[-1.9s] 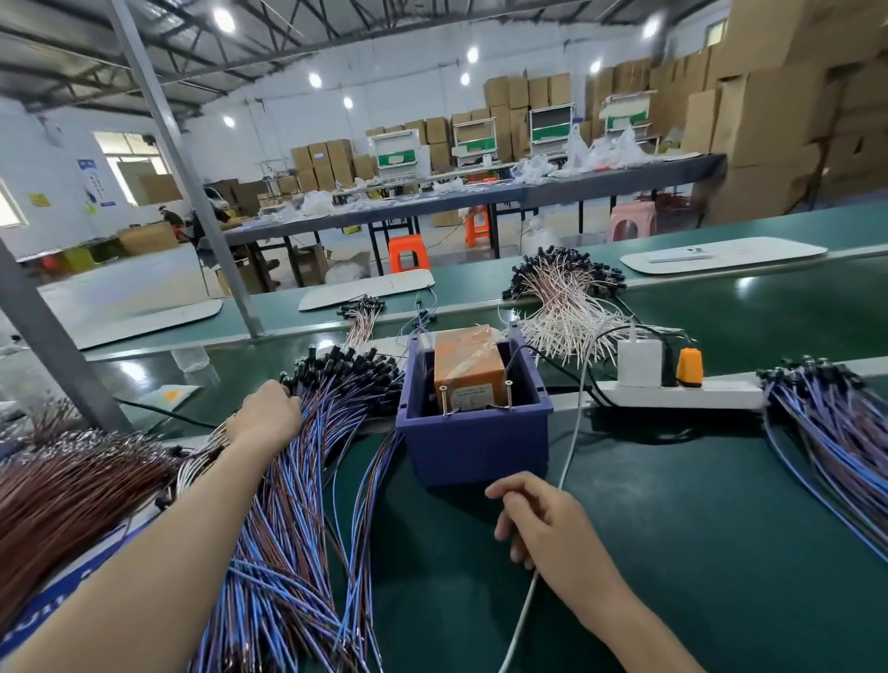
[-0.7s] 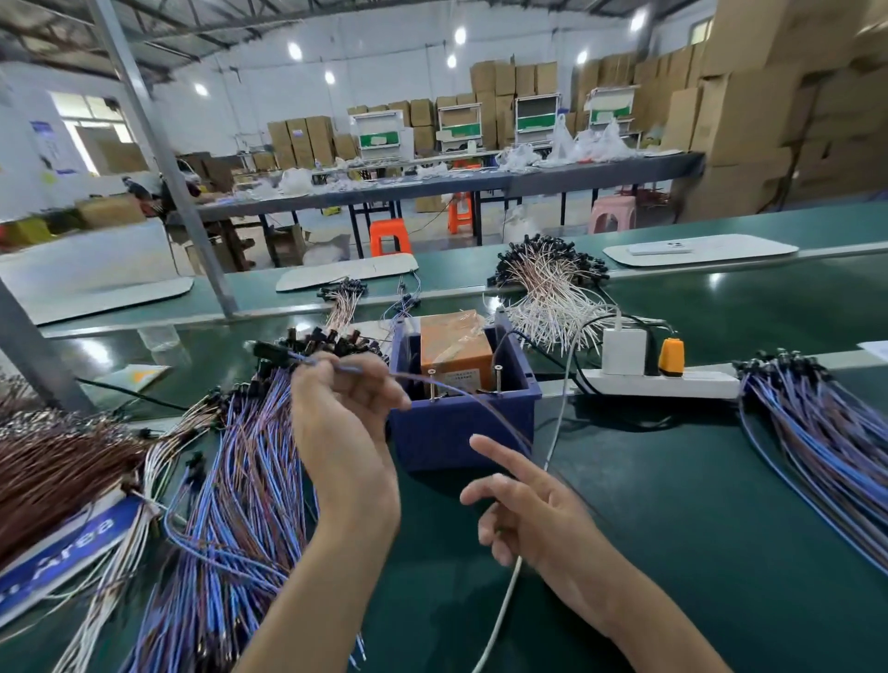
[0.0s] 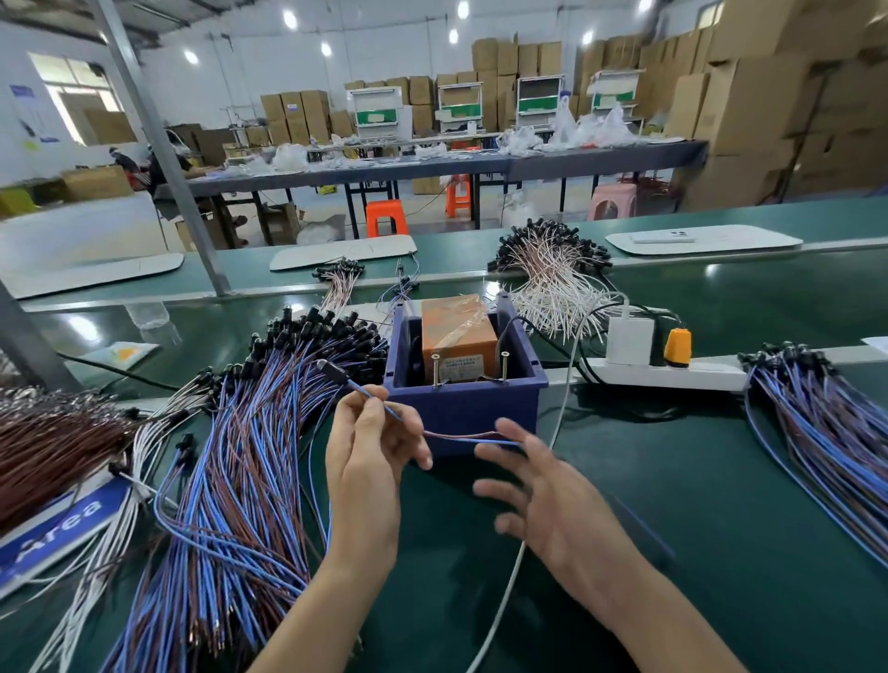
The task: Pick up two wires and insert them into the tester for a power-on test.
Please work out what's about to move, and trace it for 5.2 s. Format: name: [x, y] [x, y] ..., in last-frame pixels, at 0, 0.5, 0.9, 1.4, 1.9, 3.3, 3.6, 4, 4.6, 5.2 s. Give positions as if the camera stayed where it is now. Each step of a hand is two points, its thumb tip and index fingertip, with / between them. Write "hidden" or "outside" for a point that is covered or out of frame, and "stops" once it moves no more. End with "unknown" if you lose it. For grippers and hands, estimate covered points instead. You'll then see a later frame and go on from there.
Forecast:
blue and brown wire pair with bulb: [475, 438] [479, 483] [506, 589] [491, 591] [489, 600] [428, 577] [427, 579] [428, 580] [428, 580] [568, 528]
left hand: [370, 402]/[390, 402] [385, 419]/[413, 408] [479, 480]/[490, 466] [478, 472]/[491, 464] [490, 467]/[505, 483] [393, 416]/[397, 403] [398, 417]/[404, 405] [402, 418]/[407, 405] [396, 416]/[402, 405] [574, 345]/[582, 356]
right hand: [516, 437]/[487, 426] [597, 422]/[577, 406] [520, 451]/[509, 455] [507, 467]/[494, 465] [487, 484]/[494, 480] [553, 423]/[548, 403] [547, 417]/[538, 398] [544, 421]/[534, 403] [548, 420]/[540, 401] [606, 388]/[581, 389]

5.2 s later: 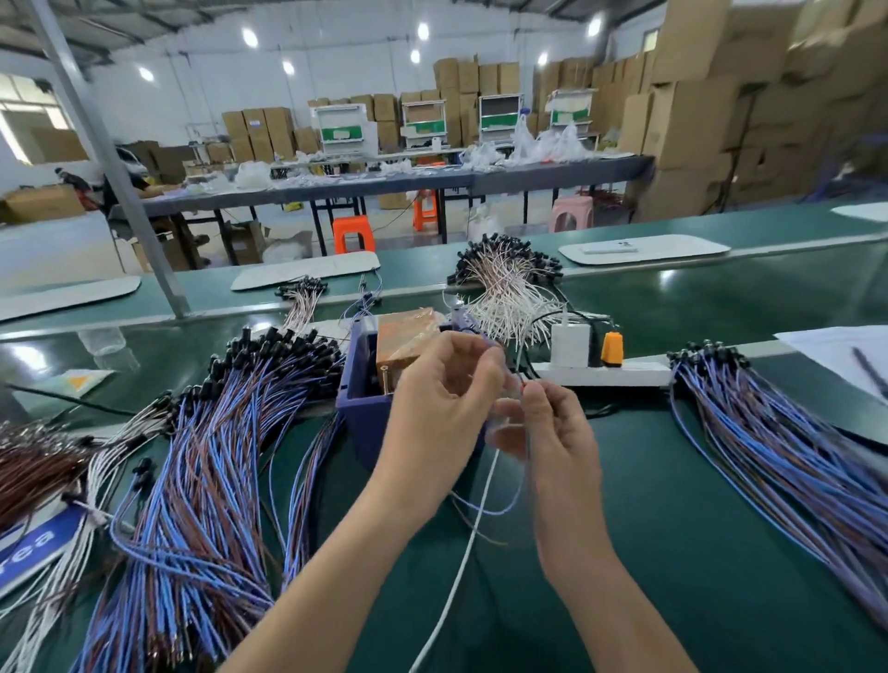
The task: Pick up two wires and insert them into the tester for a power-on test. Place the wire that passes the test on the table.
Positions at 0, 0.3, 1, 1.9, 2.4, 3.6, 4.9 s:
blue and brown wire pair with bulb: [497, 512] [624, 497] [821, 425] hidden hidden hidden hidden
blue and brown wire pair with bulb: hidden hidden hidden hidden hidden [377, 309] [442, 588]
left hand: [495, 351]/[501, 360] [611, 513]/[630, 500] [775, 351]/[774, 339] [332, 409]/[347, 419] [230, 372]/[217, 373] [316, 297]/[342, 301] [445, 457]/[459, 462]
right hand: [529, 388]/[510, 390] [651, 390]/[623, 378] outside [436, 461]/[419, 473] [443, 470]/[429, 482] [461, 460]/[457, 418] [446, 473]/[448, 483]

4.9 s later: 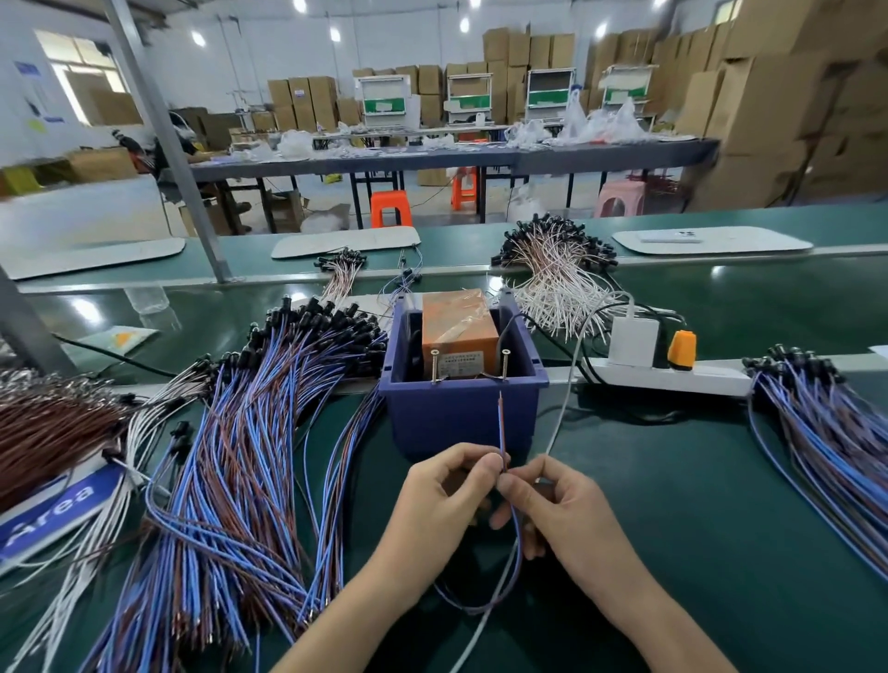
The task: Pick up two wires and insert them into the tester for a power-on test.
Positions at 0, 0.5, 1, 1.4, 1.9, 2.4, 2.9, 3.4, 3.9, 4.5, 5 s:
blue and brown wire pair with bulb: [488, 605] [439, 565] [439, 521] [457, 484] [458, 542] [470, 548] [479, 547] [480, 549] [479, 548] [552, 537] [602, 561]
left hand: [496, 458]/[512, 465] [402, 411]/[415, 411] [359, 405]/[368, 385] [298, 391]/[310, 376] [349, 405]/[357, 385] [371, 408]/[378, 382] [384, 406]/[394, 379] [389, 406]/[400, 384] [386, 406]/[397, 384] [453, 394]/[460, 406] [584, 551]/[583, 505]
right hand: [499, 478]/[499, 487] [539, 446]/[530, 421] [579, 441]/[560, 403] [711, 432]/[708, 391] [574, 432]/[568, 413] [571, 435]/[562, 414] [565, 439]/[553, 420] [561, 438]/[549, 419] [563, 436]/[551, 418] [616, 429]/[599, 425] [649, 444]/[635, 441]

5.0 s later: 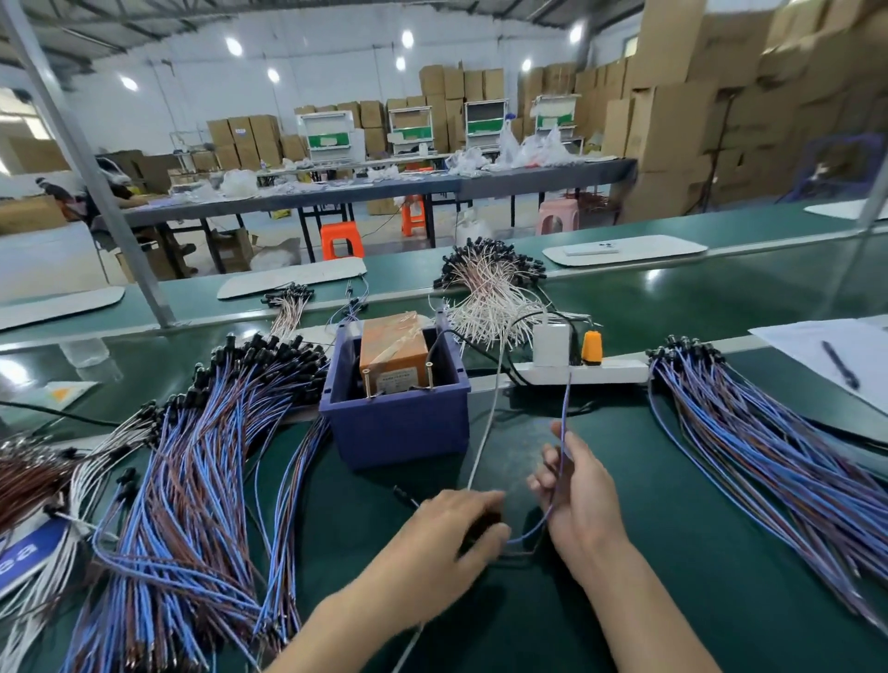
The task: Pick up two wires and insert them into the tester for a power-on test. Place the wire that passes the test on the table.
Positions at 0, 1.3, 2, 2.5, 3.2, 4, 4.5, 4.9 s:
blue and brown wire pair with bulb: hidden hidden hidden hidden [184, 243] [430, 458] [420, 514] [404, 545]
left hand: [507, 526]/[509, 490] [667, 447]/[685, 404] [311, 446]/[310, 468] [214, 386]/[212, 391] [113, 143]/[141, 156] [345, 428]/[355, 429] [407, 472]/[415, 468] [405, 447]/[419, 436]
right hand: [562, 430]/[549, 429] [691, 491]/[666, 480] [421, 461]/[398, 466] [428, 461]/[405, 464] [437, 455]/[415, 454] [485, 415]/[464, 430] [475, 430]/[463, 432] [432, 452]/[423, 428]

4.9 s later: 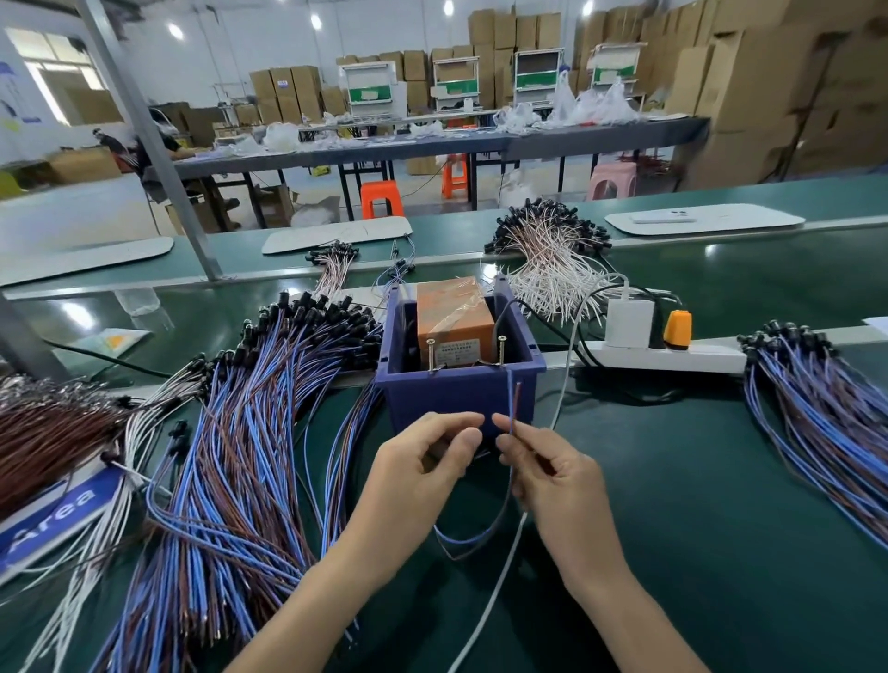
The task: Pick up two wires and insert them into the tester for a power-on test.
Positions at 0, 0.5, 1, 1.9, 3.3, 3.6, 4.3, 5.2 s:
blue and brown wire pair with bulb: [469, 541] [458, 556] [429, 541] [432, 493] [435, 492] [435, 492] [441, 494] [555, 524]
left hand: [473, 432]/[488, 420] [472, 434]/[477, 443] [431, 407]/[436, 419] [376, 398]/[385, 386] [382, 405]/[392, 396] [381, 402]/[390, 397] [461, 435]/[470, 422] [544, 539]/[546, 519]
right hand: [501, 440]/[492, 412] [479, 454]/[464, 439] [525, 426]/[514, 419] [553, 414]/[541, 397] [545, 417]/[534, 395] [551, 414]/[542, 395] [503, 444]/[485, 432] [640, 400]/[588, 400]

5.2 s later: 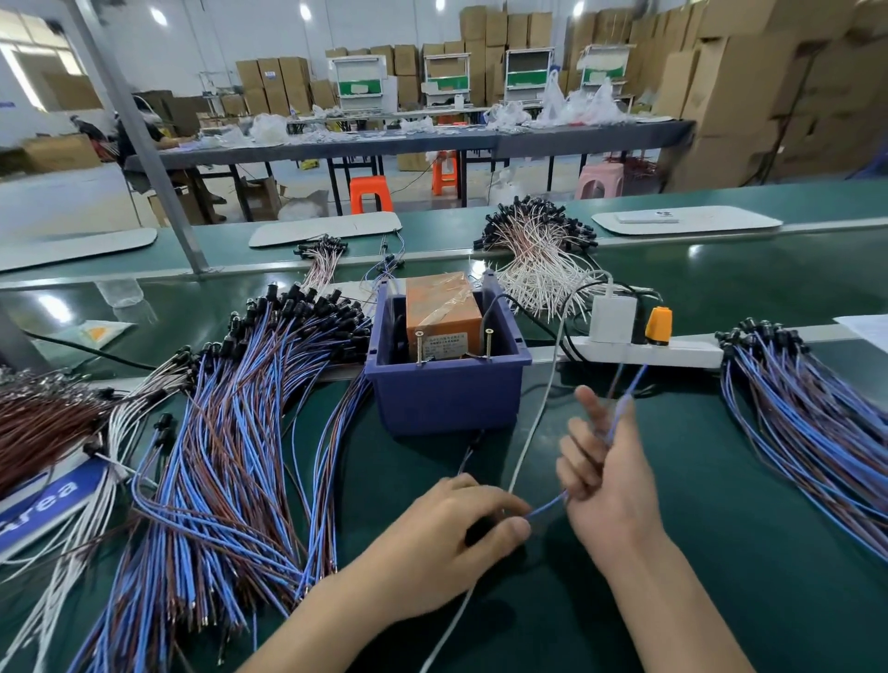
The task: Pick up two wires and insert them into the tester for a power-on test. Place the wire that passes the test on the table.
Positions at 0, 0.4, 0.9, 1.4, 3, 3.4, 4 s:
blue and brown wire pair with bulb: [538, 511] [526, 513] [605, 484] hidden hidden hidden hidden
blue and brown wire pair with bulb: hidden hidden hidden hidden hidden [211, 257] [422, 286]
left hand: [527, 524]/[530, 506] [508, 513]/[509, 510] [563, 454]/[561, 451] [748, 397]/[826, 378] [255, 331]/[253, 339] [210, 243]/[217, 257] [357, 250]/[381, 229]
right hand: [621, 392]/[572, 392] [559, 422]/[533, 434] [657, 513]/[641, 511] outside [505, 449]/[490, 425] [510, 441]/[496, 420] [482, 456]/[467, 404]

